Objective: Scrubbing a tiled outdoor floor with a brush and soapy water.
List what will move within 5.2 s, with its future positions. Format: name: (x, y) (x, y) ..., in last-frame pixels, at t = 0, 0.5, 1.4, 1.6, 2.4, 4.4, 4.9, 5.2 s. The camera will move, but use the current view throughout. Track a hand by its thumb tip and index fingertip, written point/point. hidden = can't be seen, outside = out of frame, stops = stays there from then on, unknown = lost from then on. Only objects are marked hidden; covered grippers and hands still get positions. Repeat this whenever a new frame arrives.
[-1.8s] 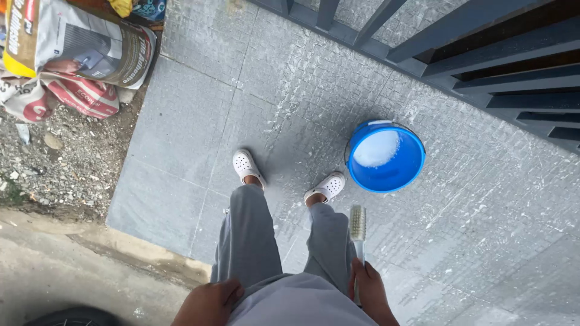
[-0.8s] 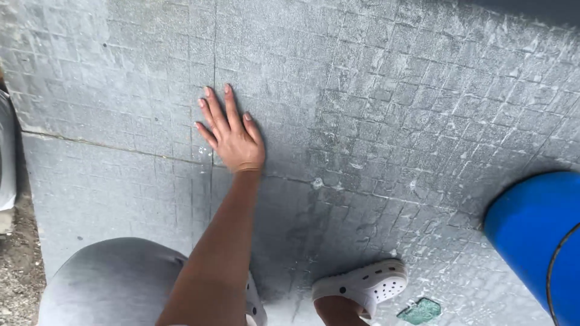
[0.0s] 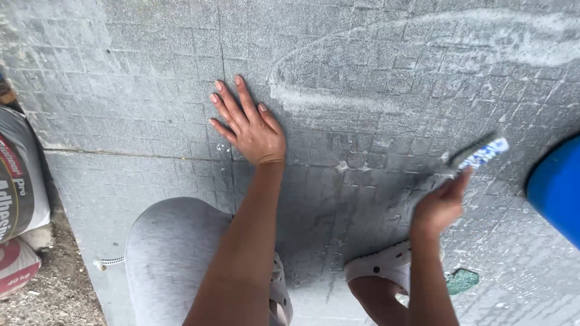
blue and white scrub brush: (473, 162) (400, 102) (553, 4) (237, 14) (363, 163) hidden hidden hidden
left hand: (256, 109)/(237, 85) (258, 114)/(233, 80) (258, 115)/(230, 82) (261, 118)/(235, 84) (258, 117)/(233, 83) (257, 120)/(228, 90) (255, 114)/(227, 84) (250, 114)/(220, 85)
right hand: (421, 177)/(439, 158) (372, 140)/(386, 118) (491, 33)/(511, 11) (312, 49)/(303, 7) (353, 198)/(368, 174) unknown

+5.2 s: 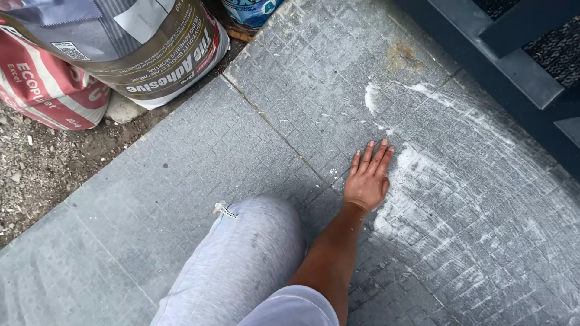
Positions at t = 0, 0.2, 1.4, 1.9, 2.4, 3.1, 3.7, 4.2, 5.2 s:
blue and white scrub brush: hidden (568, 281) (283, 29) outside (390, 86) (551, 249) (384, 263) (328, 204) (351, 197)
left hand: (387, 172)/(390, 143) (372, 149)/(376, 119) (309, 130)/(291, 106) (314, 130)/(295, 105) (310, 124)/(293, 100) (311, 132)/(297, 107) (308, 129)/(297, 106) (312, 135)/(303, 108) (321, 141)/(324, 115)

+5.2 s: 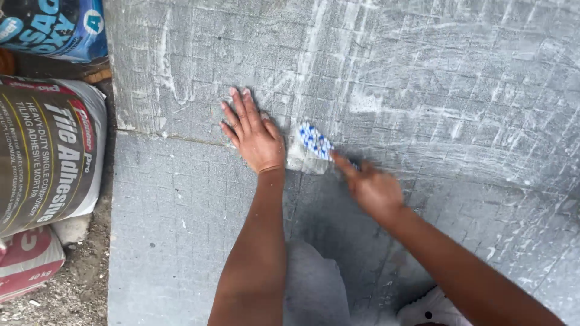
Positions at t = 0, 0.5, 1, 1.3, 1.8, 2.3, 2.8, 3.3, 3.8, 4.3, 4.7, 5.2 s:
blue and white scrub brush: (326, 149) outside (570, 248) (474, 193) outside (483, 209) (505, 242) outside outside (559, 314) outside outside
blue plastic bucket: outside outside outside outside outside outside outside outside outside outside (391, 204) (383, 192)
left hand: (263, 118)/(245, 92) (279, 119)/(274, 93) (309, 105)/(300, 78) (436, 151)/(451, 125) (432, 147)/(456, 123) (441, 152)/(460, 126) (454, 157)/(472, 128) (578, 166)/(547, 141) outside outside (388, 320)/(382, 294) (412, 314)/(388, 300)
right hand: (353, 152)/(336, 128) outside (524, 244)/(537, 231) (476, 230)/(493, 211) (545, 222)/(564, 205) (475, 241)/(496, 224) (484, 268)/(511, 261) outside outside outside/(572, 314) outside outside

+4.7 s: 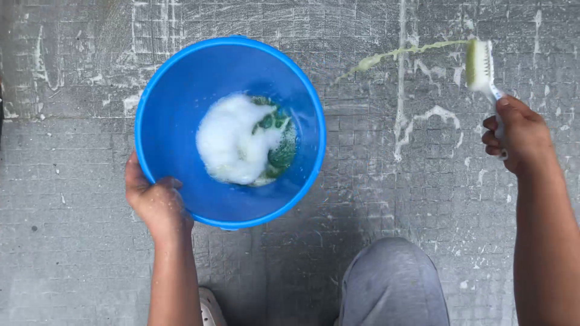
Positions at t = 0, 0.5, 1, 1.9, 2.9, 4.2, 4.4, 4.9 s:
blue and white scrub brush: (490, 89) (485, 186) (446, 108) (337, 165) (263, 178) (332, 198) (329, 198) (278, 133)
blue plastic bucket: (231, 133) (213, 113) (247, 40) (267, 81) (267, 81) (151, 207) (170, 194) (103, 222)
left hand: (176, 178)/(155, 144) (198, 171)/(163, 151) (197, 40)/(170, 40) (316, 175)/(304, 155) (235, 251)/(228, 238) (106, 184)/(43, 182) (101, 164)/(42, 158) outside
right hand: (496, 110)/(489, 105) (472, 192)/(468, 186) (446, 127)/(449, 113) (365, 177)/(356, 156) (283, 201)/(265, 190) (343, 219)/(334, 195) (341, 221)/(334, 197) (285, 150)/(282, 138)

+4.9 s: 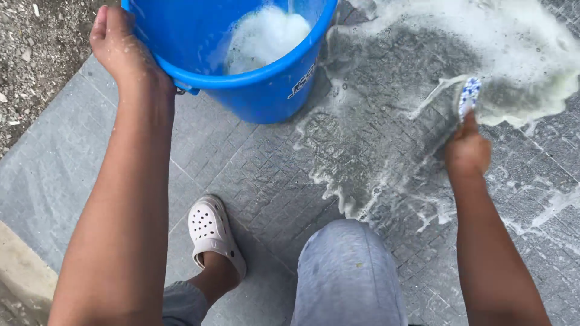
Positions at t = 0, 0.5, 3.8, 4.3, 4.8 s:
blue and white scrub brush: (468, 107) (380, 187) (191, 239) (160, 264) (147, 295)
left hand: outside (220, 154)/(194, 139) unknown
right hand: (459, 129)/(462, 114) (403, 215)/(402, 201) (208, 257)/(198, 250) (172, 277)/(169, 267) (167, 303)/(158, 299)

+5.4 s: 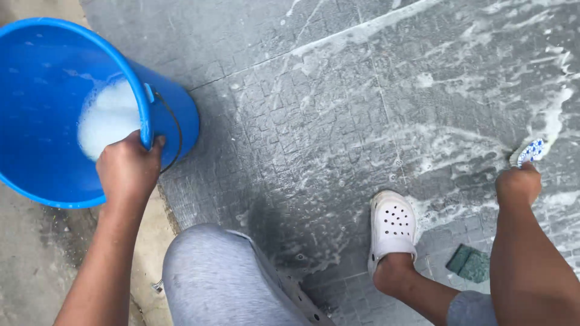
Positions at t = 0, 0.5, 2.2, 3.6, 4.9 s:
blue and white scrub brush: (526, 158) (347, 214) (325, 161) (338, 231) (298, 8)
blue plastic bucket: (86, 113) (295, 31) (279, 26) (197, 33) (73, 89)
left hand: (162, 139)/(151, 145) (321, 66)/(302, 59) (266, 50)/(250, 37) (279, 31)/(267, 31) (137, 43)/(120, 51)
right hand: (495, 153)/(492, 146) (363, 240)/(362, 220) (328, 195)/(329, 162) (328, 261)/(341, 235) (310, 20)/(307, 6)

